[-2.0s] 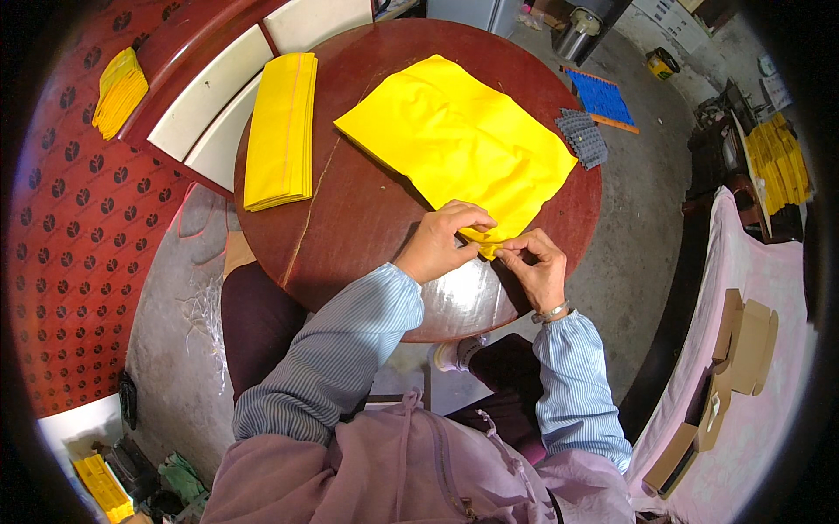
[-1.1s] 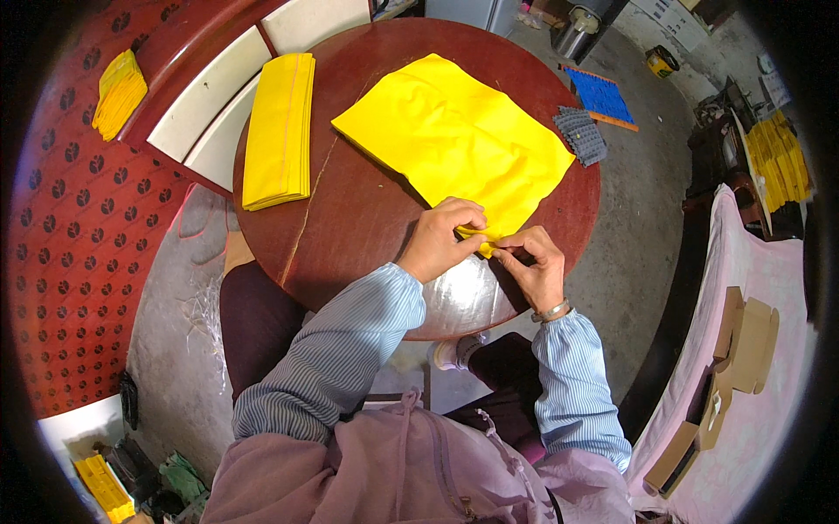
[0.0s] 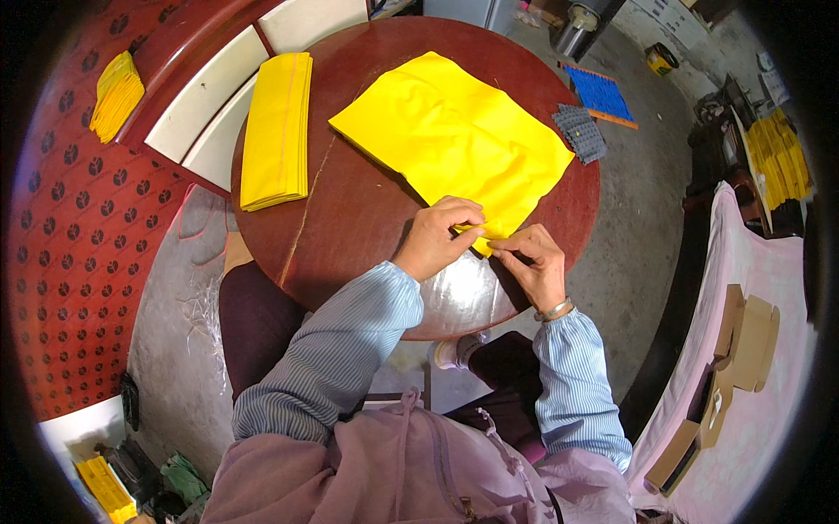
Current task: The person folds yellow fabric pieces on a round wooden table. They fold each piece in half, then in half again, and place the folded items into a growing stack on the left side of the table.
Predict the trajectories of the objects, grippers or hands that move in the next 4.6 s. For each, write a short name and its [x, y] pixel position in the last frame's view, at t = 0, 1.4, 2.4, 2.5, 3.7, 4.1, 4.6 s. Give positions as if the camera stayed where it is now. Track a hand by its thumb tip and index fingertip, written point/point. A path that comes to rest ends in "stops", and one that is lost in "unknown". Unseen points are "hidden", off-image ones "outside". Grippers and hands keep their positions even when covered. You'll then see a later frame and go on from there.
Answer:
stack of unfolded yellow fabric sheets: [452, 145] [452, 145] [452, 145] [452, 145] [458, 142] [464, 148] [474, 148]
yellow fabric piece: [452, 143] [451, 142] [451, 142] [452, 142] [459, 140] [464, 146] [471, 149]
left hand: [476, 233]/[478, 223] [476, 234]/[478, 227] [476, 235]/[478, 228] [476, 235]/[479, 228] [446, 159]/[446, 142] [386, 131]/[366, 86] [463, 173]/[472, 173]
right hand: [498, 254]/[502, 244] [496, 254]/[501, 246] [501, 250]/[503, 247] [501, 249]/[504, 248] [495, 240]/[495, 218] [517, 240]/[511, 220] [539, 233]/[531, 214]

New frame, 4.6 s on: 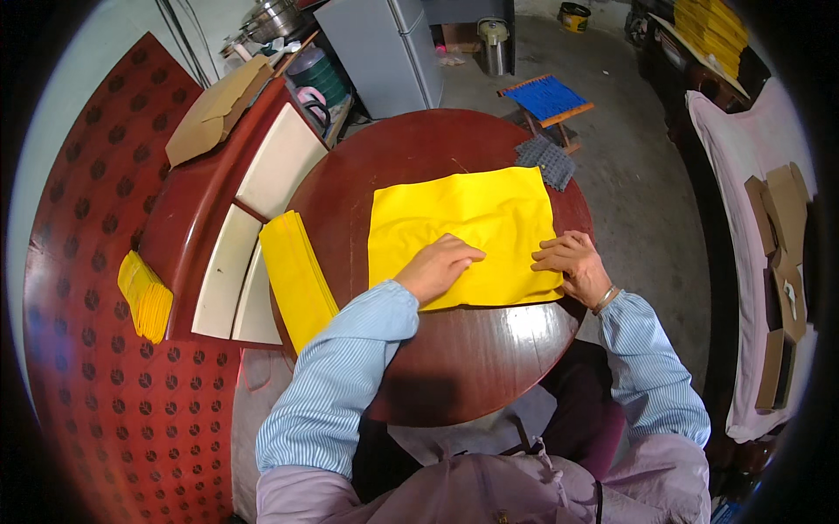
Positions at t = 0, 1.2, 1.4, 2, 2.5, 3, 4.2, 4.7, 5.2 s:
stack of unfolded yellow fabric sheets: [463, 238] [469, 291] stops
yellow fabric piece: [463, 236] [467, 268] [466, 268] [470, 282] [468, 266] stops
left hand: [465, 261]/[473, 255] [378, 315]/[385, 296] [403, 334]/[385, 294] [400, 335]/[402, 320] [397, 315]/[371, 303] [403, 333]/[388, 313] [388, 314]/[369, 304] [390, 310]/[376, 300] [407, 308]/[426, 282]
right hand: [552, 273]/[537, 263] [561, 271]/[555, 263] [560, 269]/[556, 259] [561, 292]/[558, 278] [569, 273]/[566, 266] [564, 295]/[562, 273] [563, 272]/[567, 274] [564, 274]/[571, 276] [560, 269]/[568, 269]

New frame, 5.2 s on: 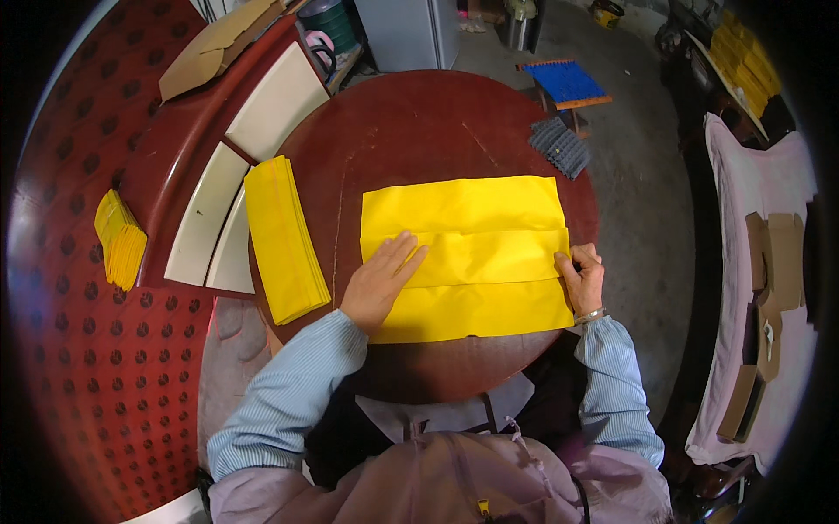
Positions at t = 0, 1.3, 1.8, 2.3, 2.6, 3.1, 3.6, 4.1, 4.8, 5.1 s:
stack of unfolded yellow fabric sheets: [465, 261] [455, 248] [438, 196] [436, 232] stops
yellow fabric piece: [464, 233] [460, 211] [443, 170] [439, 167] [441, 170] [452, 320] [445, 320] [443, 320] [426, 334] [425, 332]
left hand: [394, 273]/[418, 247] [439, 241]/[388, 206] [416, 196]/[374, 166] [414, 208]/[417, 208] [422, 207]/[420, 206] [426, 366]/[431, 359] [439, 357]/[437, 328] [419, 369]/[391, 336] [395, 384]/[395, 383] [389, 381]/[391, 381]
right hand: [557, 257]/[564, 258] [507, 244]/[517, 211] [480, 202]/[496, 168] [469, 202]/[491, 167] [499, 206]/[517, 172] [454, 377]/[451, 348] [443, 360]/[442, 326] [510, 341]/[521, 304] [498, 286]/[499, 273] [482, 238]/[483, 227]

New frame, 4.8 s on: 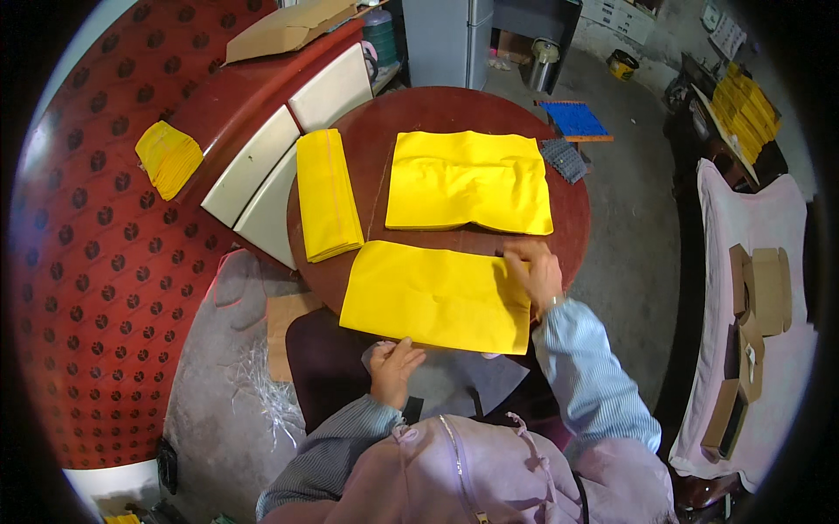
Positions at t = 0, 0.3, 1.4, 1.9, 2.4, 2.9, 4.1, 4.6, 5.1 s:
yellow fabric piece: [438, 297] [437, 298] [467, 286] [464, 286] [463, 284] [462, 284] [464, 272] stops
left hand: [403, 341]/[402, 344] [397, 340]/[397, 343] [471, 248]/[481, 242] [471, 245]/[478, 233] [481, 290]/[492, 275] [420, 309]/[433, 292] [391, 298]/[375, 268] [386, 291]/[359, 268] [383, 290]/[361, 270]
right hand: [506, 259]/[507, 251] [495, 223]/[495, 215] [563, 299]/[573, 286] [565, 284]/[566, 263] [553, 302]/[546, 285] [536, 301]/[528, 287] [551, 278]/[556, 276] [553, 270]/[557, 272] [549, 267]/[553, 269]

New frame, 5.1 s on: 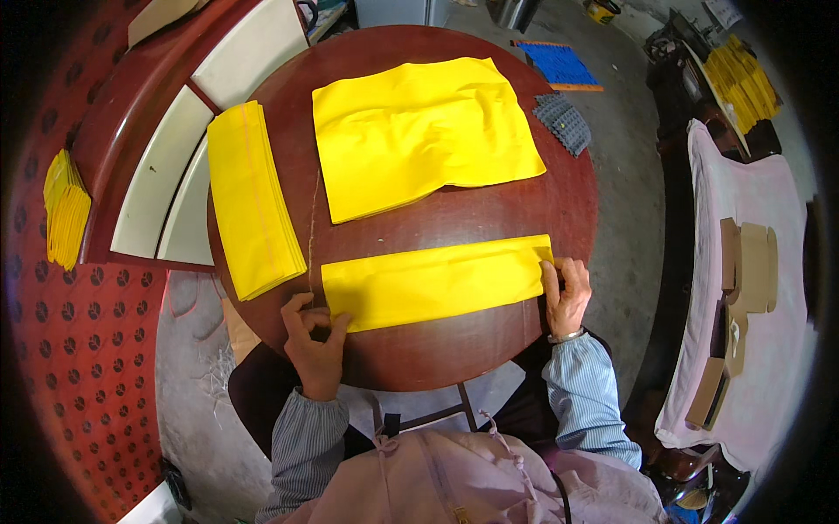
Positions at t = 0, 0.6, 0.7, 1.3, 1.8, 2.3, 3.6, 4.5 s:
yellow fabric piece: [439, 283] [438, 282] [439, 281] [438, 274] [444, 271] [437, 263] [442, 264] [443, 272]
left hand: [342, 315]/[310, 296] [340, 312]/[334, 297] [340, 314]/[339, 294] [439, 289]/[396, 245] [439, 281]/[397, 235] [438, 280]/[392, 233] [421, 274]/[402, 232] [406, 309]/[402, 293]
right hand: [546, 265]/[551, 267] [546, 261]/[552, 265] [545, 261]/[552, 264] [540, 259]/[547, 260] [455, 287]/[464, 251] [492, 259]/[507, 219] [437, 270]/[439, 232] [458, 305]/[461, 278]

